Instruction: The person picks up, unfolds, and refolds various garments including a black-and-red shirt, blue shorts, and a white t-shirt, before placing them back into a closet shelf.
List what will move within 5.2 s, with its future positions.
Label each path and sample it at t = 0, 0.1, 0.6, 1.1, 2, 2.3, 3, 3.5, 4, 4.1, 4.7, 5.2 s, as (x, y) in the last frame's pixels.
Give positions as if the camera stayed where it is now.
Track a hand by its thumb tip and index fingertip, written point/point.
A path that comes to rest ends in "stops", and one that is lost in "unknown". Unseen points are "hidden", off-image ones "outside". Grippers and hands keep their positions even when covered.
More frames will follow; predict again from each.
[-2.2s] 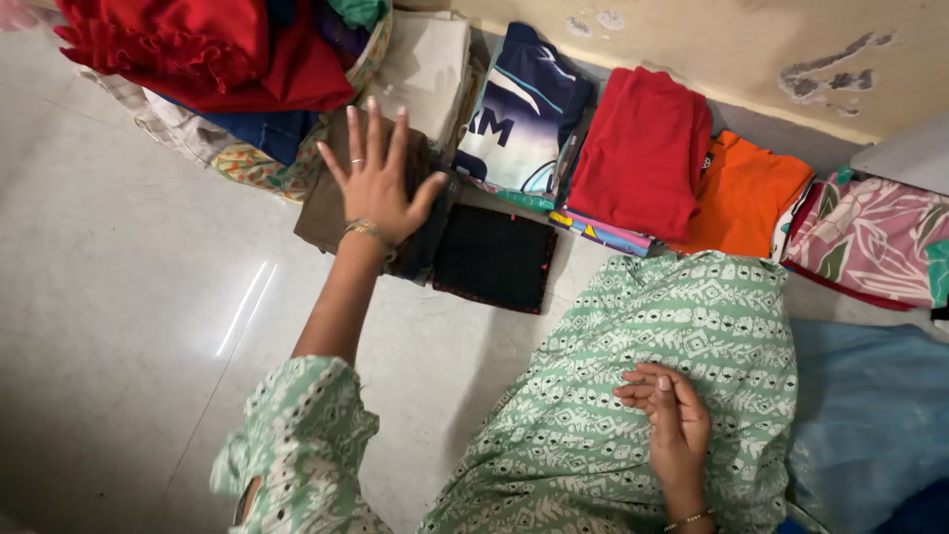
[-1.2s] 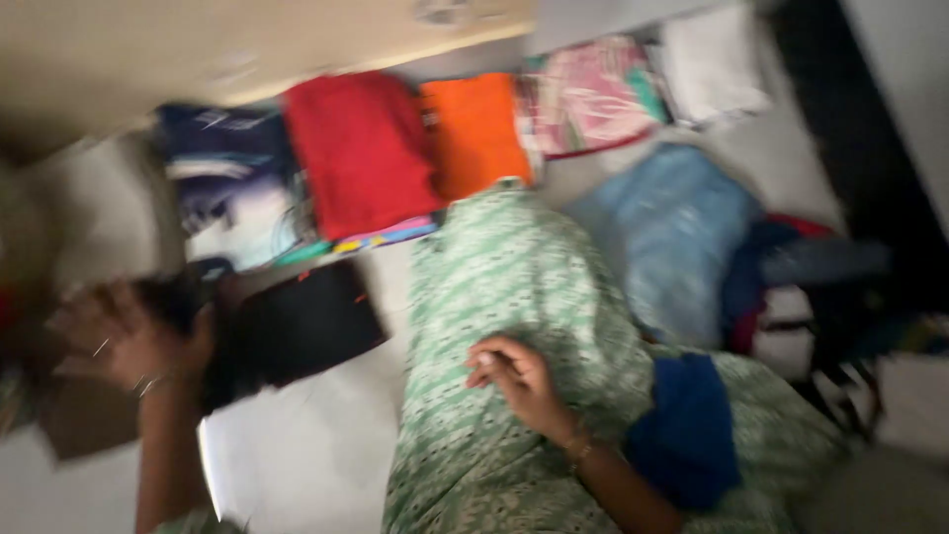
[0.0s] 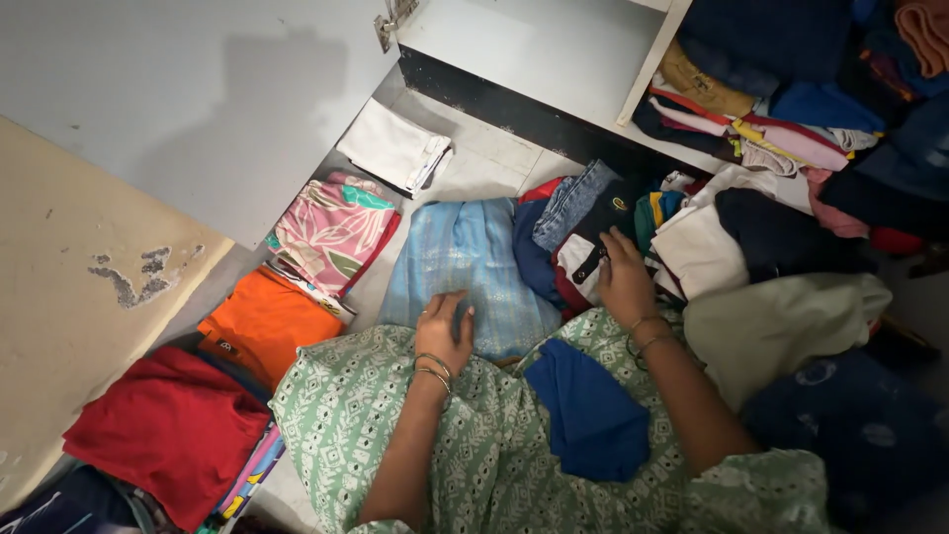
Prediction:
black, white and maroon shirt: (596, 245) (596, 245) (597, 245) (551, 286) (561, 272) (585, 191) (466, 371) (438, 211) (441, 291) (442, 294) (455, 225) (473, 242)
left hand: (469, 309)/(466, 292) (468, 311)/(466, 293) (466, 311)/(467, 293) (507, 332)/(479, 274) (495, 319)/(505, 291) (481, 245)/(481, 226) (296, 183)/outside (96, 62)/(104, 27) (219, 108)/(223, 93) (272, 122)/(263, 109) outside/(121, 1) (181, 169)/(193, 146)
right hand: (604, 264)/(603, 236) (602, 252)/(610, 217) (594, 251)/(612, 233) (518, 342)/(508, 316) (597, 301)/(589, 280) (672, 183)/(695, 181) (625, 207)/(677, 175) (644, 225)/(632, 173) (673, 124)/(693, 106) (642, 130)/(649, 117) (713, 66)/(710, 35) (743, 60)/(732, 38)

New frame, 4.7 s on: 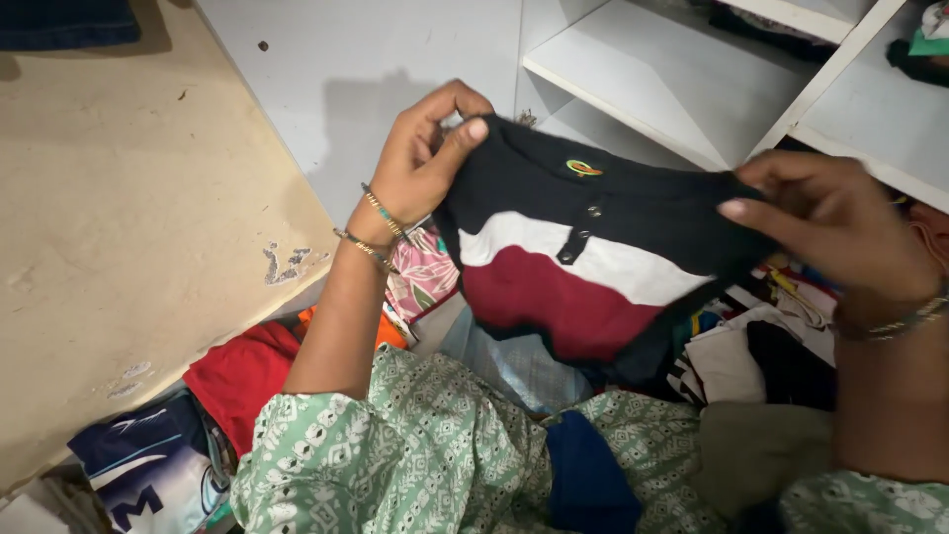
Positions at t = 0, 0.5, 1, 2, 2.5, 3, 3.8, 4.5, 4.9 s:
black, white and maroon shirt: (571, 260) (581, 269) (566, 302) (584, 289) (553, 272) (536, 221) (590, 219) (678, 187) (540, 350)
left hand: (484, 130)/(483, 132) (487, 187)/(486, 183) (574, 198)/(543, 215) (644, 215)/(648, 179) (617, 209)/(613, 178) (503, 132)/(474, 111) (543, 163)/(529, 140) (646, 116)/(624, 106) (436, 316)/(429, 331)
right hand: (733, 211)/(733, 197) (751, 211)/(746, 201) (624, 211)/(625, 207) (629, 340)/(623, 328) (554, 351)/(569, 317) (706, 305)/(709, 305) (807, 269)/(809, 262) (893, 243)/(905, 230) (667, 274)/(669, 267)

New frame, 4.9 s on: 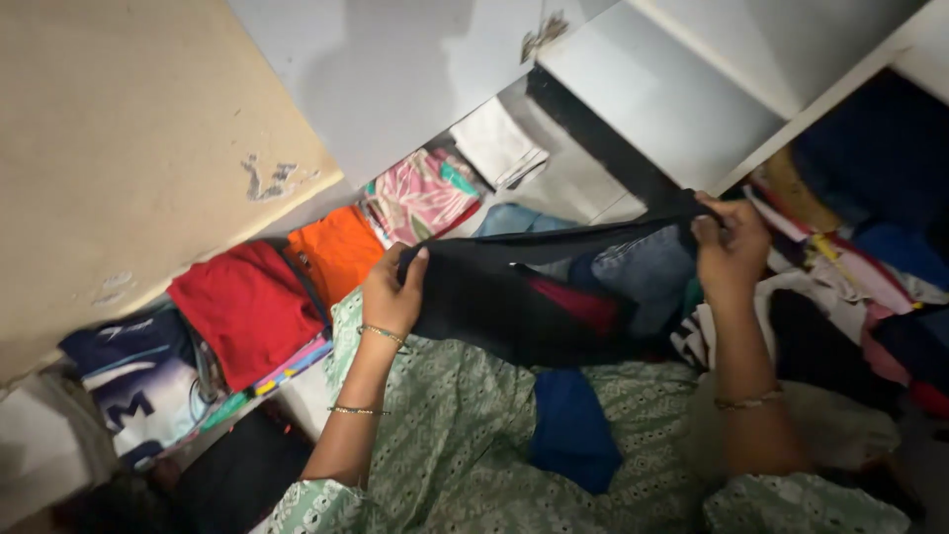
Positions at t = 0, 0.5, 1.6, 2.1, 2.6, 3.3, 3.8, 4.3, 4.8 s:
black, white and maroon shirt: (541, 297) (437, 326) (397, 369) (377, 375) (402, 367) (452, 347) (419, 359) (461, 349) (472, 341)
left hand: (425, 252)/(418, 268) (280, 324)/(279, 328) (279, 420)/(274, 388) (250, 429)/(253, 411) (340, 345)/(327, 324) (354, 317)/(345, 292) (330, 403)/(325, 370) (384, 381)/(365, 327) (430, 384)/(372, 303)
right hand: (701, 219)/(707, 212) (561, 291)/(555, 279) (488, 349)/(486, 327) (484, 298)/(481, 273) (486, 341)/(516, 331) (557, 305)/(567, 302) (403, 425)/(416, 338) (437, 386)/(430, 359) (497, 357)/(481, 342)

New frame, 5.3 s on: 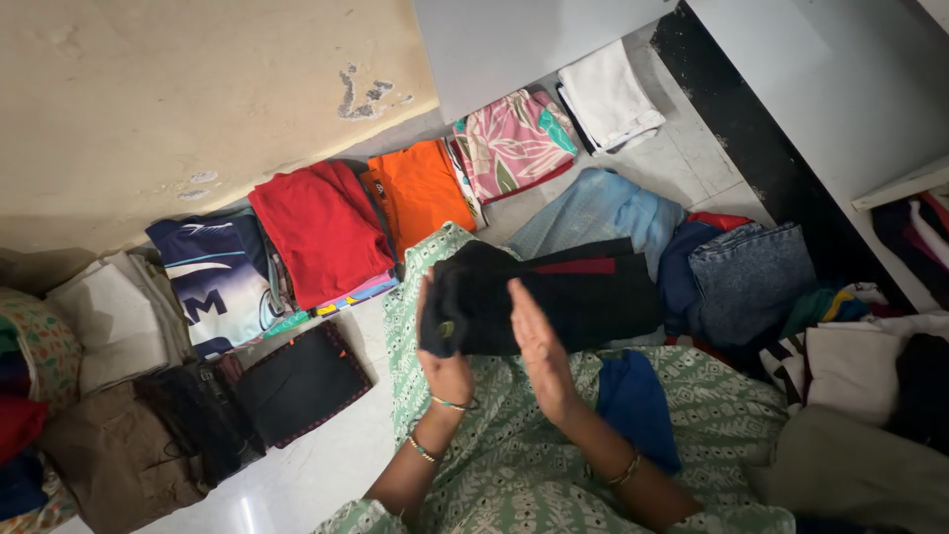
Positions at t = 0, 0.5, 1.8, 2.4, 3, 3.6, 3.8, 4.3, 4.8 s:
black, white and maroon shirt: (541, 300) (447, 330) (504, 319) (475, 317) (498, 318) (444, 303) (443, 311) (428, 313) (429, 299)
left hand: (463, 334)/(430, 300) (360, 385)/(321, 319) (512, 377)/(514, 323) (446, 323)/(418, 286) (470, 301)/(458, 276) (378, 266)/(437, 239) (374, 281)/(422, 256) (339, 302)/(394, 267) (362, 271)/(403, 256)
right hand: (548, 345)/(525, 288) (449, 350)/(442, 294) (601, 313)/(617, 276) (476, 336)/(487, 290) (429, 361)/(458, 296) (486, 382)/(422, 363) (462, 399)/(431, 357) (454, 291)/(451, 258) (455, 306)/(448, 261)

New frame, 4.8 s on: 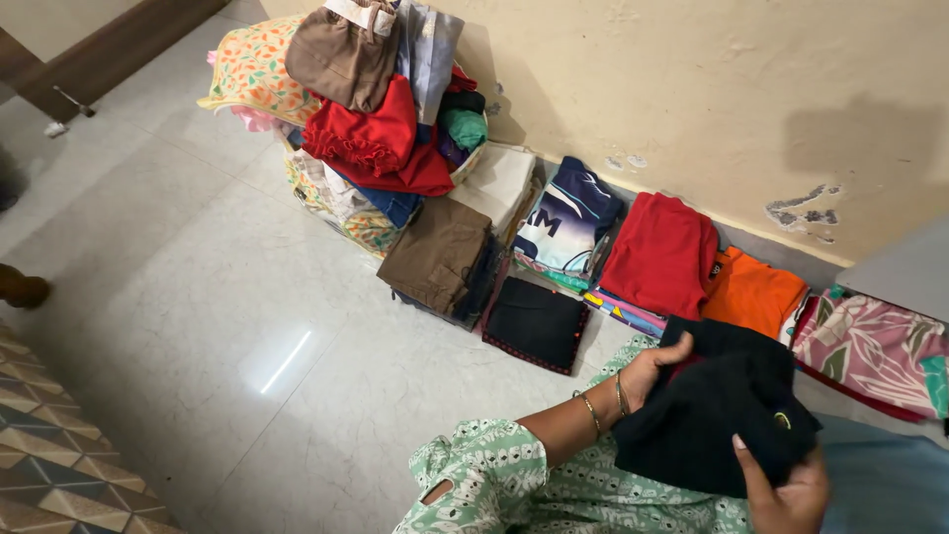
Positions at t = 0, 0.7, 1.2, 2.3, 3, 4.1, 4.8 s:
black, white and maroon shirt: (712, 408) (709, 406) (717, 429) (667, 260) (669, 257) (659, 265) (659, 265)
left hand: (682, 332)/(721, 356) (708, 352)/(730, 361) (719, 388)/(739, 369) (641, 251)/(623, 226) (700, 252)/(706, 213) (700, 299)/(704, 258) (730, 424)/(743, 366)
right hand: (736, 440)/(774, 407) (753, 402)/(768, 375) (748, 452)/(786, 411) (692, 286)/(707, 291) (698, 287)/(731, 277) (763, 321)/(770, 306) (738, 370)/(748, 353)

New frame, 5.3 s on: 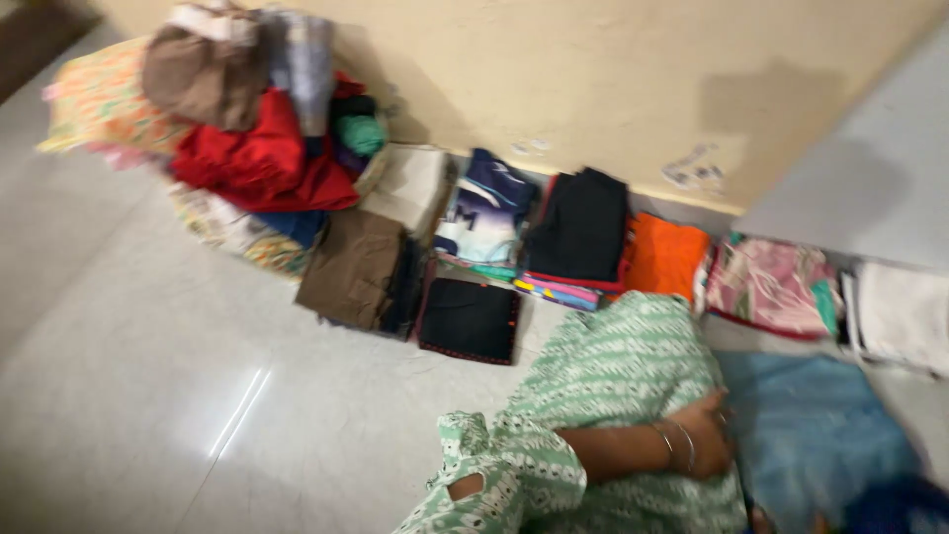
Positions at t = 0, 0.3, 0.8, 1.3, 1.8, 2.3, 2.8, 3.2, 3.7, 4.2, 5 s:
blue shorts: hidden outside outside outside outside outside outside (874, 525) (868, 524) outside outside
left hand: (713, 468)/(713, 455) (740, 495)/(743, 478) (759, 490)/(764, 477) (768, 490)/(760, 481) (783, 498)/(782, 494) outside (855, 464)/(894, 452) (854, 445)/(905, 445) (843, 424)/(864, 420) (854, 414)/(865, 406) (918, 476)/(935, 456)
right hand: (771, 496)/(827, 495) outside outside outside outside outside outside outside outside outside outside

